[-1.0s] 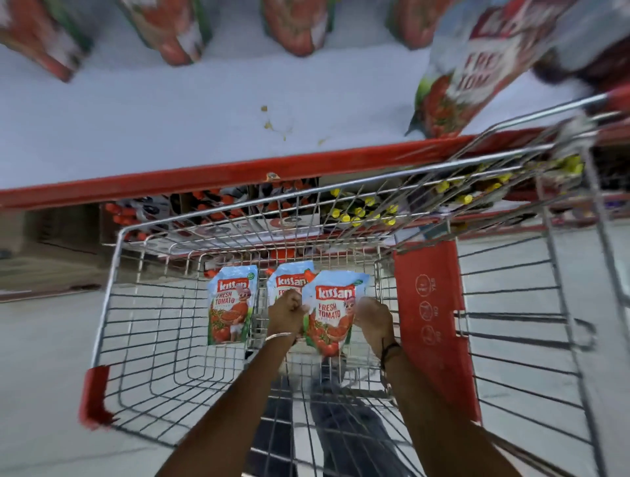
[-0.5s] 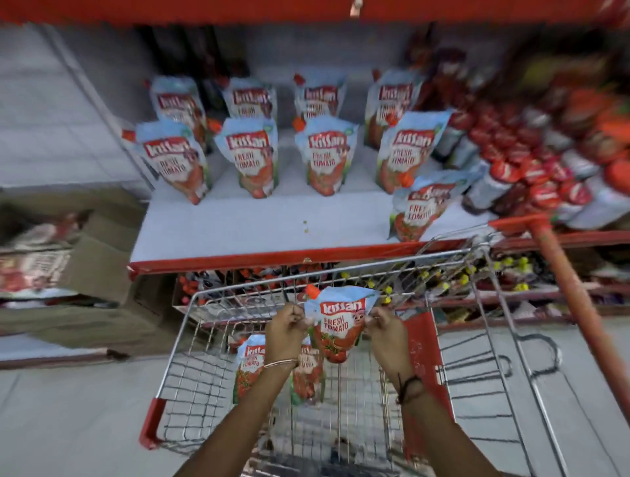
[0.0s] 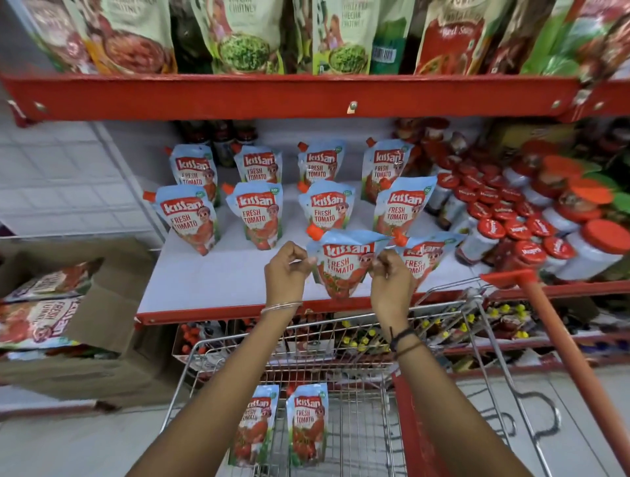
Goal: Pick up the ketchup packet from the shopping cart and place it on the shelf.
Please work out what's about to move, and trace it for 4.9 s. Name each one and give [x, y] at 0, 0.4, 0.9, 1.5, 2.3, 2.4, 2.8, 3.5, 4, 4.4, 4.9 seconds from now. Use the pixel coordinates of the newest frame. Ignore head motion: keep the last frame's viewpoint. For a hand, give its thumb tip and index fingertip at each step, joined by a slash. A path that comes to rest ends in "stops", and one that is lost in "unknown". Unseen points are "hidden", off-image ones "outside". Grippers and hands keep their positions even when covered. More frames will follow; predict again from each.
Kissan ketchup pouch: [344, 262] [336, 269] [338, 268] [356, 268] stops
Kissan ketchup pouch: [307, 423] [307, 423] [307, 423] [307, 423] [308, 424] [309, 424] [300, 410] [260, 309] [258, 264] [265, 274] [273, 271]
left hand: [311, 260]/[304, 263] [308, 263]/[300, 265] [311, 272]/[305, 268] [284, 397]/[284, 391] [300, 432]/[295, 422] [301, 433]/[295, 424] [285, 421]/[279, 410] [242, 333]/[223, 315] [237, 274]/[222, 261] [241, 285]/[230, 272] [218, 318]/[212, 307]
right hand: [381, 261]/[370, 259] [368, 266]/[360, 266] [366, 273]/[364, 265] [337, 409]/[332, 399] [314, 435]/[320, 436] [314, 432]/[318, 433] [306, 427]/[314, 419] [268, 325]/[278, 315] [266, 270]/[277, 265] [270, 282]/[279, 275] [254, 333]/[271, 313]

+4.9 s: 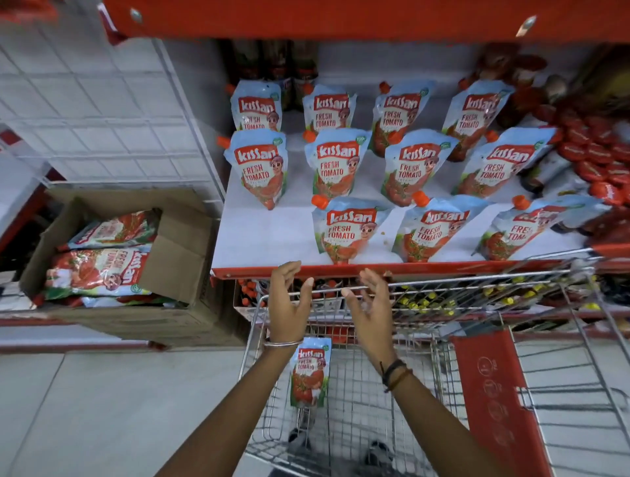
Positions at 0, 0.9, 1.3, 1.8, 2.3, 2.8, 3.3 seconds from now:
Kissan ketchup pouch: [310, 372] [310, 367] [310, 371] [303, 354] [268, 277] [259, 224] [264, 230]
left hand: [313, 277]/[301, 264] [300, 370]/[292, 372] [304, 375]/[298, 377] [294, 370]/[284, 367] [251, 297]/[238, 292] [242, 234]/[229, 226] [246, 242]/[237, 232]
right hand: [345, 293]/[360, 273] [315, 372]/[313, 372] [315, 376]/[315, 374] [312, 367]/[320, 361] [278, 291]/[292, 276] [272, 232]/[285, 224] [271, 241]/[286, 233]

